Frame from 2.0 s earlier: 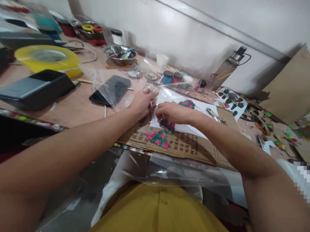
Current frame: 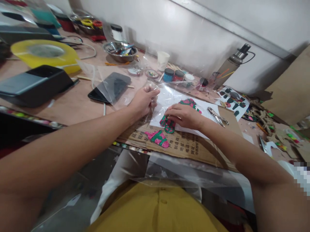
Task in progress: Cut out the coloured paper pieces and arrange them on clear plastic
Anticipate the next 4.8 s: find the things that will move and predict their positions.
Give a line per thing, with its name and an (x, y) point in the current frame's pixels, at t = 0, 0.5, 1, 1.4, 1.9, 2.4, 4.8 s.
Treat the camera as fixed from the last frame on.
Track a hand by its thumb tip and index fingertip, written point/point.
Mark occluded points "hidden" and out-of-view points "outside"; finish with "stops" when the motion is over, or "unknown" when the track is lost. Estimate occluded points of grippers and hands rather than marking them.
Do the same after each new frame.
narrow green and pink paper strip: (164, 121) (163, 121) (163, 118) (163, 114) (165, 113) (167, 112) (168, 111)
right hand: (168, 118)/(165, 120) (155, 127)/(163, 118) (168, 116)/(167, 119) (172, 112)/(172, 115) (173, 108)/(174, 112) (176, 106)/(176, 107) (178, 104)/(177, 106)

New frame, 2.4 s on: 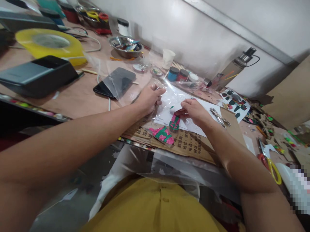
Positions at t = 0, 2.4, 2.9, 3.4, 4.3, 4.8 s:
narrow green and pink paper strip: (174, 110) (175, 109) (176, 109) (174, 109) (169, 112) (167, 116)
left hand: (167, 91)/(160, 91) (167, 91)/(159, 92) (166, 90)/(157, 88) (155, 81)/(146, 83) (159, 83)/(150, 85) (161, 84)/(152, 86)
right hand: (180, 105)/(181, 106) (182, 103)/(181, 105) (184, 102)/(181, 104) (182, 103)/(178, 107) (166, 120)/(161, 120) (149, 140)/(156, 124)

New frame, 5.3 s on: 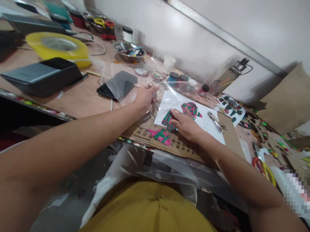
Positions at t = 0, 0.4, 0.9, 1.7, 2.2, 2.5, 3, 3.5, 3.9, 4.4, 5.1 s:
small tapered green and pink paper piece: hidden hidden hidden hidden hidden hidden hidden hidden hidden (194, 106) (199, 99)
left hand: (160, 88)/(154, 89) (160, 89)/(154, 90) (161, 89)/(154, 90) (158, 88)/(151, 89) (158, 87)/(149, 88) (160, 88)/(151, 89) (163, 87)/(164, 87) (159, 87)/(160, 85) (159, 85)/(158, 84) stops
right hand: (169, 120)/(166, 111) (168, 129)/(163, 122) (176, 130)/(163, 120) (164, 104)/(169, 90) (160, 131)/(159, 116) (172, 118)/(169, 110) (192, 109)/(188, 104) (190, 114)/(190, 106) (194, 111)/(193, 110) (193, 110)/(193, 107) (204, 100)/(207, 97)

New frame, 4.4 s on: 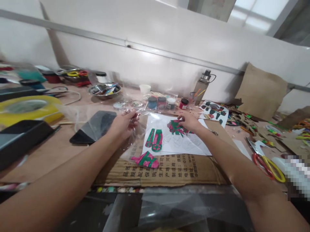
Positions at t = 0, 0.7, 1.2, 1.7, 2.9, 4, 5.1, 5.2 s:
clear plastic sheet: (132, 128) (131, 127) (127, 126) (124, 122) (126, 128) (123, 132) (125, 134) (125, 134)
narrow green and pink paper strip: (150, 138) (150, 138) (143, 140) (136, 145) (127, 149) stops
round-ended green and pink paper strip: (157, 140) (157, 140) (149, 144) (141, 149) (132, 155) stops
pink paper piece with green H pattern: (147, 160) (147, 160) (133, 165) (119, 170) (105, 181) stops
small tapered green and pink paper piece: (178, 121) (180, 113) (167, 118) (171, 117) (167, 121) (161, 116) (149, 134) (149, 134)
left hand: (137, 112)/(134, 113) (138, 113)/(134, 112) (140, 107)/(134, 110) (140, 109)/(136, 108) (160, 113)/(156, 116) (149, 110)/(146, 113) stops
right hand: (179, 125)/(177, 121) (185, 113)/(186, 109) (168, 114)/(167, 114) (171, 114)/(171, 113) (169, 116)/(168, 117) (167, 111)/(169, 110) (154, 128)/(155, 124) (154, 129)/(155, 124)

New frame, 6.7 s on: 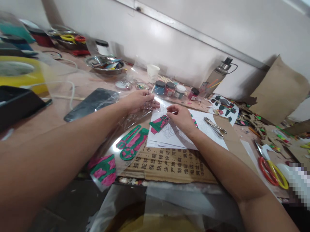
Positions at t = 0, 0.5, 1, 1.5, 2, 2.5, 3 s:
right hand: (167, 114)/(166, 111) (168, 108)/(166, 108) (162, 115)/(158, 119) (155, 130)/(152, 124) (149, 141)/(143, 127) (156, 135)/(159, 119) (161, 137)/(156, 125)

